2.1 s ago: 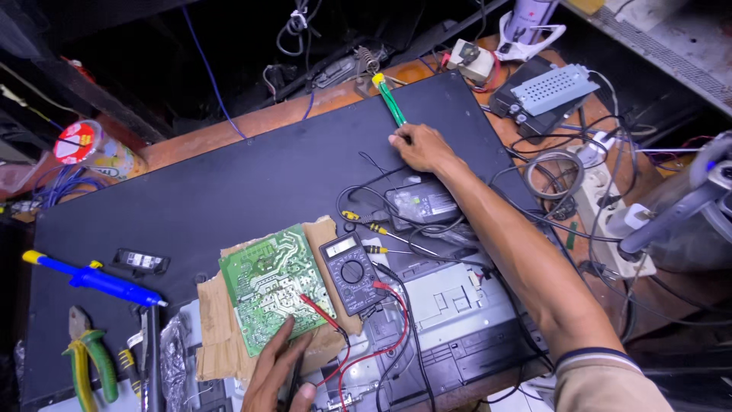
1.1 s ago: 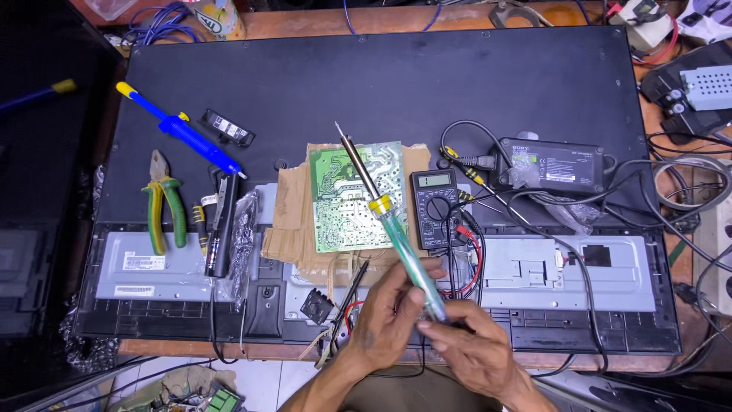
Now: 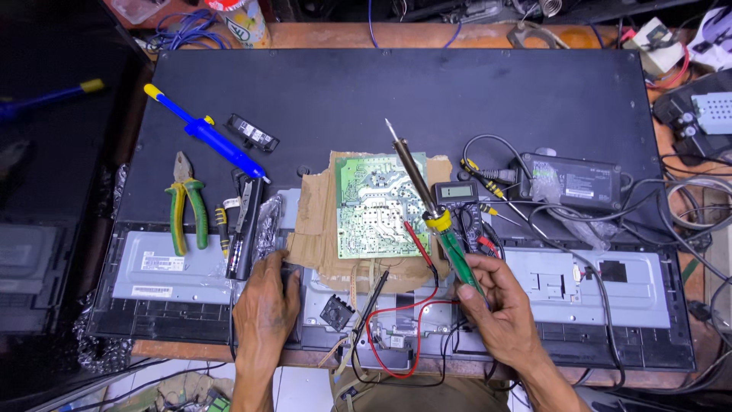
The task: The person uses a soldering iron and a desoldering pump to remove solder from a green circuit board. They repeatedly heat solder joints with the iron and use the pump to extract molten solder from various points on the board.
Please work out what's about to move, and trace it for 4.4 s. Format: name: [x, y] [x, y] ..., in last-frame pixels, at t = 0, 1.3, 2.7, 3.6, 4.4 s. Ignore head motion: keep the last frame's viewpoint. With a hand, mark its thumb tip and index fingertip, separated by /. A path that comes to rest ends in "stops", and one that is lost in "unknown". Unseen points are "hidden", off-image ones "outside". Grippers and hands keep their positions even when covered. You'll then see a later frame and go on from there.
green and yellow soldering iron: [446, 238] [483, 190] [458, 189] stops
thin solder wire: hidden [327, 259] [356, 214] stops
left hand: [294, 273]/[284, 254] [326, 262]/[333, 252] [347, 223]/[356, 217] stops
right hand: [464, 291]/[464, 261] [504, 234]/[517, 201] [470, 190]/[493, 189] [463, 186]/[474, 184] [462, 185]/[476, 189]

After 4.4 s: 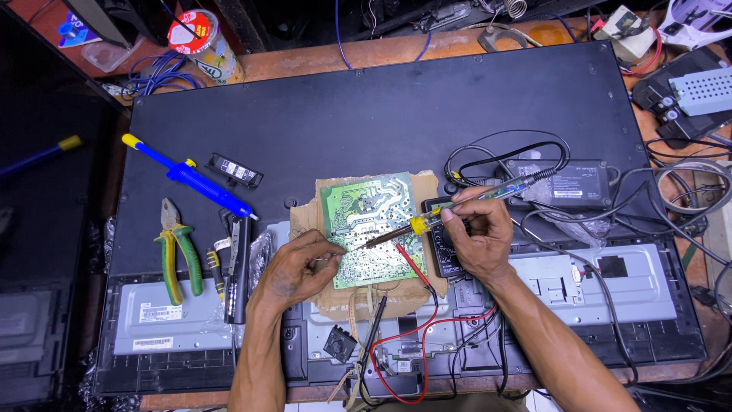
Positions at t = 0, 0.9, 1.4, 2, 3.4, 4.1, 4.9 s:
left hand: [338, 259]/[347, 254] [339, 258]/[347, 252] [339, 258]/[348, 252] [338, 256]/[347, 252] [369, 340]/[373, 330] [337, 249]/[343, 238] [331, 261]/[325, 255]

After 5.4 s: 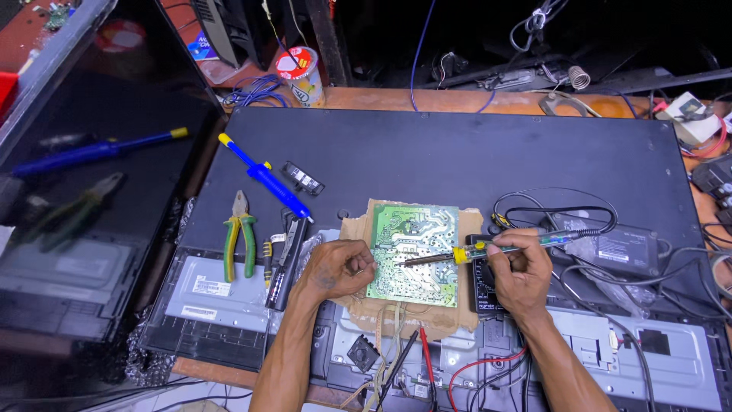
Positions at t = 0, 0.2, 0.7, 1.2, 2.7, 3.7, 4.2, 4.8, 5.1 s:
thin solder wire: [377, 264] [377, 264] [382, 266] [383, 266] [387, 266] [385, 267] [355, 283] [349, 283] [346, 284]
left hand: [374, 268]/[366, 268] [375, 271]/[366, 269] [378, 269]/[368, 269] [380, 270]/[370, 272] [384, 272]/[376, 272] [384, 271]/[374, 271] [364, 243]/[353, 234] [372, 251]/[365, 239] [331, 218]/[298, 195]

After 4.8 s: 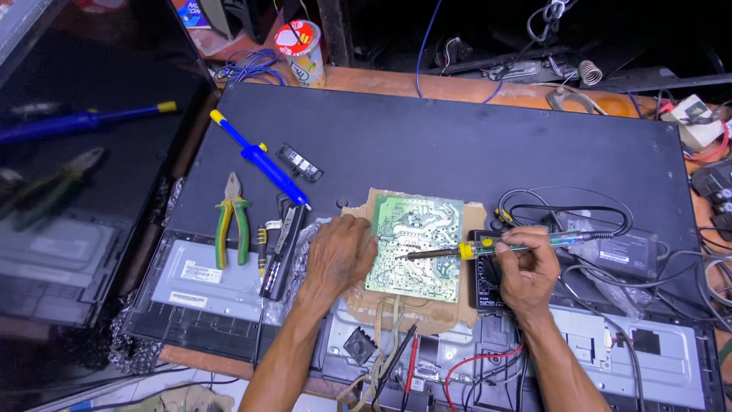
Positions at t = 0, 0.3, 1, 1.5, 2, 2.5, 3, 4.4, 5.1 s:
green and yellow soldering iron: [486, 247] [488, 246] [490, 245] [490, 245] [547, 230] [550, 279] [556, 297] [498, 256] [491, 253]
blue and yellow desoldering pump: [257, 157] [257, 155] [298, 155] [289, 151] [381, 252] [408, 328] [413, 336] [300, 216] [312, 217]
left hand: [375, 244]/[367, 231] [333, 208]/[298, 182] [279, 194]/[274, 181] [345, 209]/[347, 199] [368, 269]/[365, 258] [409, 364]/[375, 319] [411, 363]/[382, 324] [332, 238]/[306, 207] [304, 249]/[317, 188]
right hand: [501, 239]/[508, 239] [503, 237]/[508, 238] [503, 237]/[509, 235] [502, 239]/[508, 238] [575, 233]/[585, 233] [579, 298]/[589, 290] [590, 316]/[604, 311] [513, 251]/[519, 245] [509, 251]/[511, 245]

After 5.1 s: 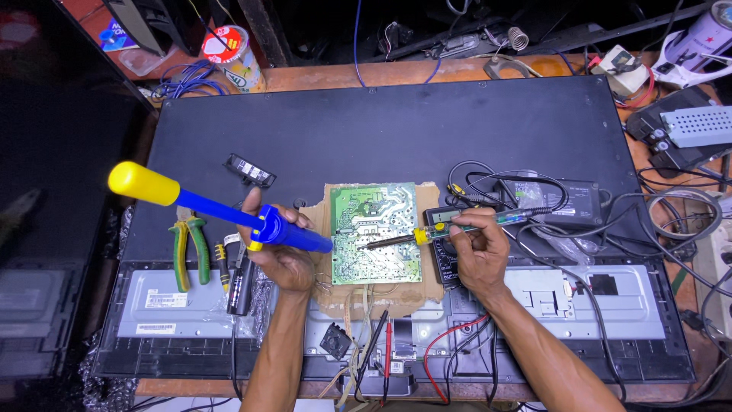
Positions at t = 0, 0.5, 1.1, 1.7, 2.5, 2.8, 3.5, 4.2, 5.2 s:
green and yellow soldering iron: [440, 231] [441, 232] [440, 234] [439, 236] [440, 238] [442, 239] [439, 243] [440, 245] [439, 251]
blue and yellow desoldering pump: [263, 225] [269, 245] stops
left hand: [244, 261]/[254, 196] [264, 284]/[267, 220] [259, 285]/[266, 221] stops
right hand: [456, 226]/[457, 220] [456, 227]/[457, 223] [453, 229]/[456, 226] [453, 232]/[455, 229] [452, 235]/[454, 234] [454, 236]/[456, 236] [452, 243]/[452, 242] [451, 245]/[451, 245] [451, 254]/[448, 257]

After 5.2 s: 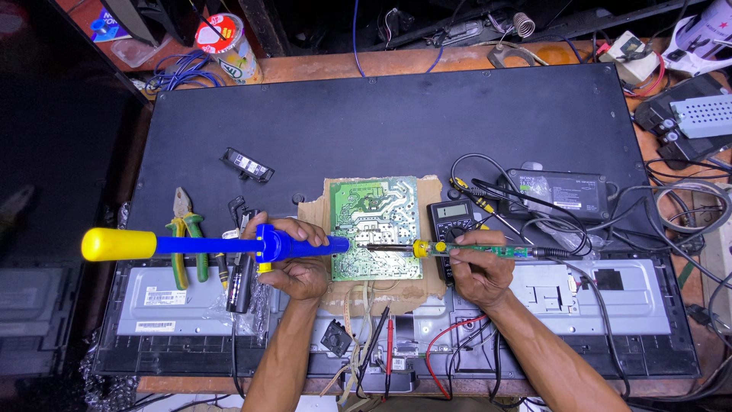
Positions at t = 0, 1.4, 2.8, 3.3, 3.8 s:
green and yellow soldering iron: [443, 248] [440, 253] [466, 237] [510, 242] [539, 248]
blue and yellow desoldering pump: [264, 245] [268, 238] [234, 284] [399, 298] [418, 313]
left hand: [255, 282]/[262, 216] [250, 280]/[264, 207] [225, 338]/[224, 251] [413, 301]/[411, 281] [406, 292]/[416, 295]
right hand: [455, 252]/[452, 255] [452, 258]/[448, 259] [488, 240]/[488, 241] [546, 252]/[556, 251] [571, 262]/[580, 257]

